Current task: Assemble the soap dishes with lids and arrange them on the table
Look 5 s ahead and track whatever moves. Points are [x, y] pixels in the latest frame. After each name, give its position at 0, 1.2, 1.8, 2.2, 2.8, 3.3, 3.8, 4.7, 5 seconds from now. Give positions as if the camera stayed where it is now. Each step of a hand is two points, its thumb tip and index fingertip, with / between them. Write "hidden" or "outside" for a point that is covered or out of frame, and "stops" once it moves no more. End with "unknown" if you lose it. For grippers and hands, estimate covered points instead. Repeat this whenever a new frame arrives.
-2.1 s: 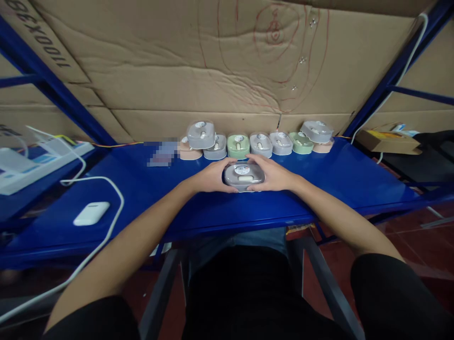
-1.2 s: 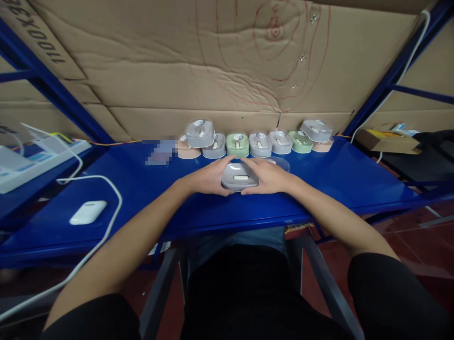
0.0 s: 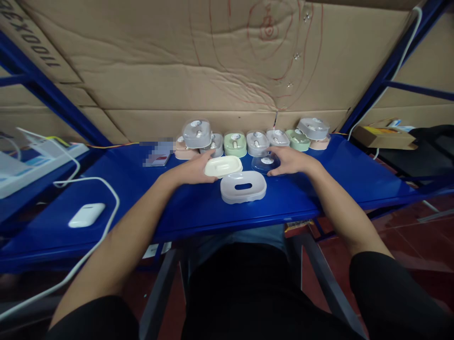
gray slotted soap dish body: [243, 188] [239, 188] [238, 188] [244, 174] [242, 176] [274, 138] [286, 131] [291, 131] [291, 131]
clear lid with sticker: [265, 161] [238, 179] [237, 180] [244, 166] [242, 169] [274, 130] [286, 123] stops
white soap dish tray: [223, 167] [222, 166] [223, 166] [244, 187] [242, 186] hidden hidden hidden hidden
gray slotted soap dish body: [197, 137] [197, 137] [197, 137] [197, 137] [197, 137] [197, 137] [197, 137] [201, 133] [238, 173]
clear lid with sticker: [196, 128] [196, 128] [196, 128] [196, 128] [196, 128] [196, 128] [196, 128] [200, 126] [239, 166]
left hand: [217, 181]/[217, 151] [217, 181]/[219, 153] [219, 181]/[221, 154] [239, 192]/[239, 155] [238, 191]/[239, 157] [231, 173]/[228, 143] [233, 176]/[230, 149] [213, 140]/[191, 124] [234, 186]/[233, 147]
right hand: [267, 174]/[263, 152] [243, 197]/[233, 164] [240, 201]/[231, 167] [244, 188]/[239, 154] [247, 193]/[236, 158] [270, 150]/[274, 122] [279, 130]/[293, 123] [259, 145]/[259, 136] [248, 178]/[242, 144]

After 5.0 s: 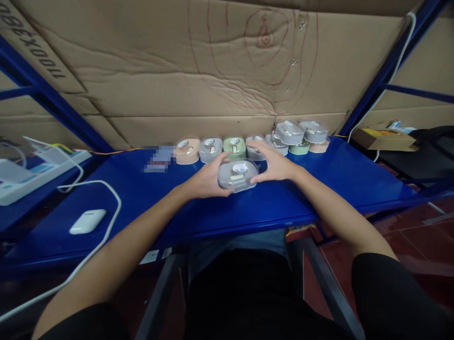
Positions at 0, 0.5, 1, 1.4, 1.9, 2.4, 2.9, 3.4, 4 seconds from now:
gray slotted soap dish body: [238, 178] [237, 178] [232, 176] [235, 178] [240, 190] [239, 198] [239, 198] [239, 197] [242, 180]
clear lid with sticker: [238, 171] [259, 159] [265, 169] [279, 169] [279, 169] [272, 170] [241, 183] [238, 189] [242, 174]
white soap dish tray: [238, 188] [238, 188] [233, 186] [236, 189] [224, 171] [226, 172] [225, 171] [225, 172] [242, 191]
left hand: [234, 190]/[232, 151] [229, 193]/[233, 156] [224, 192]/[228, 158] [229, 194]/[234, 157] [220, 188]/[223, 158] [222, 186]/[221, 155] [223, 187]/[221, 156] [224, 187]/[224, 158] [241, 196]/[240, 162]
right hand: [247, 182]/[241, 148] [252, 179]/[247, 150] [257, 185]/[252, 155] [234, 196]/[229, 166] [244, 208]/[231, 172] [268, 181]/[263, 161] [244, 201]/[236, 169] [244, 212]/[230, 177] [244, 197]/[236, 165]

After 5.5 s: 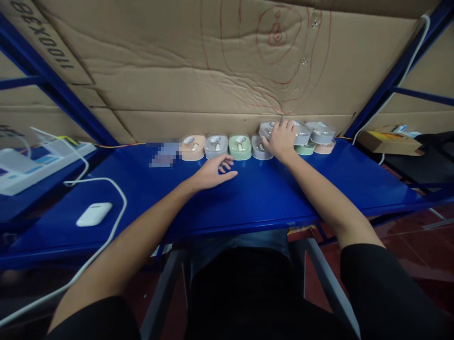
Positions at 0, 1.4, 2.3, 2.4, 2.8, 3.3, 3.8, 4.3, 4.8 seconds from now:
green slotted soap dish body: [240, 149] [242, 180] [239, 177] [237, 177] [243, 172] [247, 193] stops
clear lid with sticker: [240, 142] [243, 173] [283, 167] [283, 167] [283, 167] [267, 166] [259, 163] [245, 185] [245, 186]
white soap dish tray: hidden [243, 192] [239, 189] [238, 189] [220, 172] [229, 168] stops
left hand: [236, 174]/[235, 163] [238, 195]/[241, 163] [230, 192]/[239, 159] [230, 192]/[240, 158] [227, 187]/[230, 154] [223, 182]/[224, 153] [225, 182]/[224, 154] [226, 182]/[226, 156] [226, 181]/[227, 158]
right hand: [261, 134]/[275, 128] [246, 194]/[232, 167] [239, 195]/[236, 160] [235, 195]/[232, 165] [242, 190]/[239, 156] [253, 180]/[254, 159] [259, 185]/[252, 158] [249, 206]/[235, 174] [249, 208]/[236, 177]

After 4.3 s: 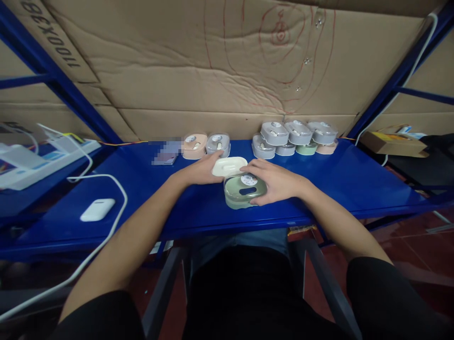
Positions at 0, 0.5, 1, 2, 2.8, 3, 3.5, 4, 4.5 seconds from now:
green slotted soap dish body: [245, 193] [244, 193] [245, 170] [243, 174] [244, 177] [245, 177] [244, 177] [242, 177] [267, 136]
clear lid with sticker: [245, 184] [245, 185] [248, 163] [244, 168] [245, 171] [246, 171] [245, 170] [243, 170] [271, 128]
white soap dish tray: [229, 166] [229, 167] [241, 186] [244, 185] [244, 190] [245, 189] [244, 188] [242, 187] hidden
left hand: [227, 181]/[227, 155] [227, 180]/[228, 157] [236, 191]/[239, 157] [243, 189]/[242, 158] [242, 195]/[242, 162] [242, 196]/[242, 157] [240, 193]/[240, 155] [235, 190]/[238, 157] [233, 174]/[233, 154]
right hand: [249, 205]/[235, 173] [249, 207]/[236, 176] [249, 191]/[243, 151] [248, 190]/[237, 156] [248, 193]/[235, 161] [249, 192]/[237, 161] [249, 192]/[238, 160] [248, 194]/[238, 160] [268, 155]/[272, 121]

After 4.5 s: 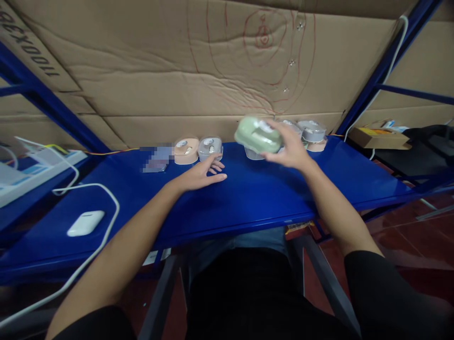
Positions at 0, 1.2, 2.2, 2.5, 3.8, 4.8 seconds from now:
green slotted soap dish body: [258, 137] [305, 120] stops
clear lid with sticker: [260, 129] [305, 112] stops
gray slotted soap dish body: [210, 150] [214, 152] [238, 176] [227, 169] [235, 172] [239, 189]
clear lid with sticker: [210, 144] [213, 144] [238, 169] [254, 160] [278, 165] [241, 176]
white soap dish tray: hidden hidden [240, 188] [228, 178] [213, 172] [221, 167]
left hand: [226, 177]/[226, 157] [224, 169]/[220, 151] [235, 192]/[234, 158] [222, 184]/[220, 154] [222, 185]/[219, 151] [221, 180]/[212, 151]
right hand: [260, 156]/[262, 123] [242, 160]/[240, 147] [238, 189]/[235, 161] [247, 176]/[249, 154] [235, 191]/[231, 159] [247, 191]/[236, 162]

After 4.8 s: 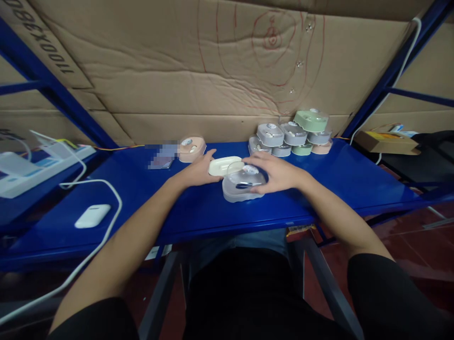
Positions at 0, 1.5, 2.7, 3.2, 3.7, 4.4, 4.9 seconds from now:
gray slotted soap dish body: [243, 189] [236, 190] [237, 192] [244, 175] [243, 179] [284, 112] [282, 122]
clear lid with sticker: [245, 176] [236, 183] [237, 185] [244, 167] [243, 172] [284, 105] [281, 115]
white soap dish tray: [225, 166] [226, 166] [227, 166] [246, 189] [244, 189] hidden hidden
left hand: [224, 180]/[217, 150] [223, 180]/[219, 151] [225, 181]/[220, 151] [241, 194]/[239, 156] [239, 192]/[237, 158] [210, 160]/[203, 142] [211, 161]/[205, 149]
right hand: [250, 191]/[240, 162] [243, 200]/[224, 176] [241, 205]/[225, 175] [244, 187]/[237, 157] [249, 195]/[239, 161] [274, 121]/[293, 104] [273, 124]/[287, 113]

